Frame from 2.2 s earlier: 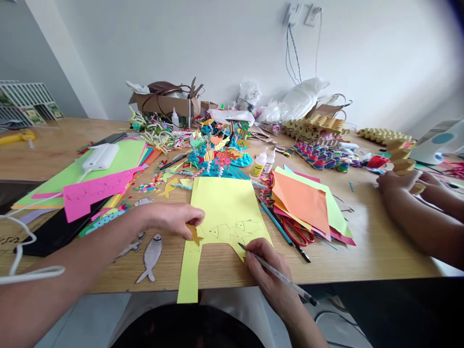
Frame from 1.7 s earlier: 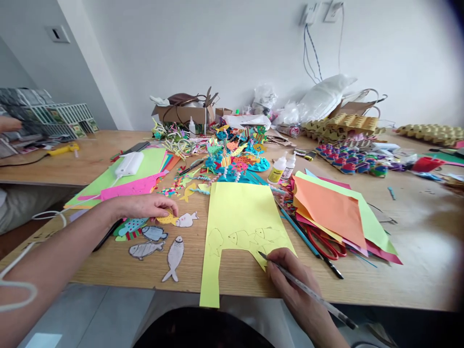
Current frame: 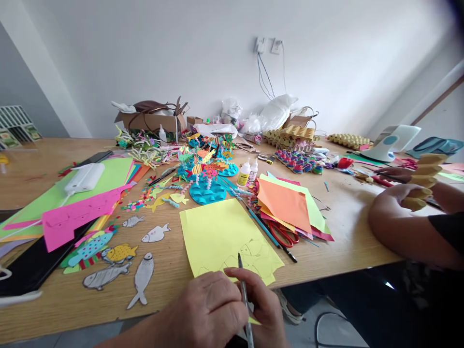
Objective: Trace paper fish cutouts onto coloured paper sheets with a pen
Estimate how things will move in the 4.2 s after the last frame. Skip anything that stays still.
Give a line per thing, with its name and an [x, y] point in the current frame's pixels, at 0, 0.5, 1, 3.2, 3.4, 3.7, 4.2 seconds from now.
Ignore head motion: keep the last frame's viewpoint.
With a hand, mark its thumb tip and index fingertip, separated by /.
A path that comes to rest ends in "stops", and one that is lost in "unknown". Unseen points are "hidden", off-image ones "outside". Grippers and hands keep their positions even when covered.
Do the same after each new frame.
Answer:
yellow paper sheet with fish outlines: [223, 242] [218, 242] [217, 238] [187, 238] [187, 239] [194, 238] [185, 235]
clear pen with black ends: [244, 298] hidden hidden [275, 255] [276, 260] [307, 284] [263, 277]
left hand: [246, 318]/[247, 334] [268, 317]/[276, 330] [272, 326]/[279, 306] [157, 243]/[161, 226] unknown

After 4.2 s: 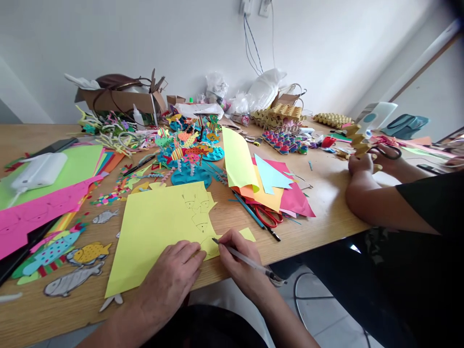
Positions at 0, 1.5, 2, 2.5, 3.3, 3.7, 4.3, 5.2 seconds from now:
clear pen with black ends: [246, 260] [235, 264] [238, 266] [241, 266] [240, 256] stops
left hand: [192, 259]/[206, 256] [205, 264]/[211, 251] [206, 268]/[213, 253] [205, 267]/[213, 252] [202, 265]/[212, 251] stops

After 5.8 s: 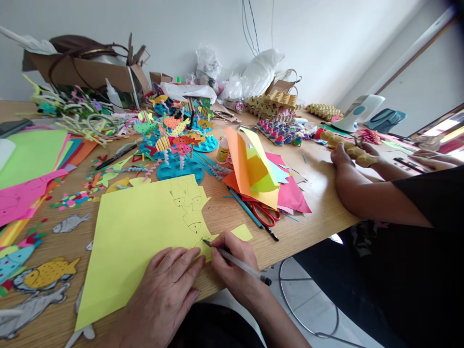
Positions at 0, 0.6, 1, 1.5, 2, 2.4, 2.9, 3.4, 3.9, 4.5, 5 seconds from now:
left hand: [196, 278]/[206, 260] [194, 278]/[207, 259] [195, 271]/[207, 257] stops

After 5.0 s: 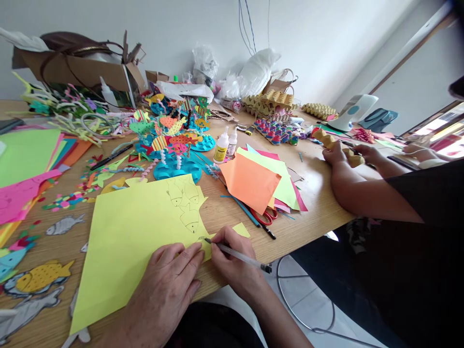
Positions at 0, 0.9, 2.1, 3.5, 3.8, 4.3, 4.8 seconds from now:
clear pen with black ends: [238, 255] [238, 254] [240, 254] [244, 273] [247, 272] [248, 275] [249, 276]
left hand: [193, 268]/[206, 253] [192, 268]/[206, 253] [190, 269]/[204, 253] [182, 274]/[201, 263] stops
right hand: [215, 245]/[214, 248] [216, 244]/[215, 248] [217, 244]/[217, 247] [218, 264]/[217, 269] [221, 263]/[220, 268] [225, 262]/[223, 267] [226, 263]/[225, 267]

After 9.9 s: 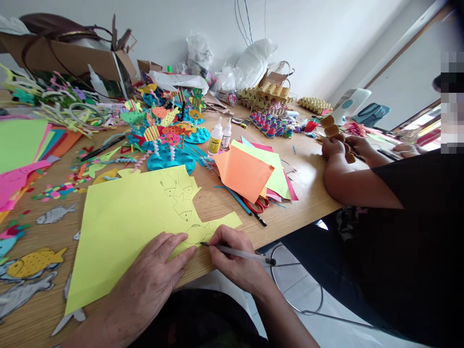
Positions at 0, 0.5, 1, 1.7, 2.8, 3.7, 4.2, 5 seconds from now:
clear pen with black ends: [239, 252] [238, 253] [239, 253] [241, 252] [242, 251] [224, 248] [222, 247] [229, 253]
right hand: [213, 247]/[213, 252] [213, 247]/[214, 252] [215, 247]/[214, 251] [217, 247]/[217, 251] [218, 245]/[218, 249] [201, 238]/[198, 241] [200, 237]/[198, 240] [207, 247]/[206, 250]

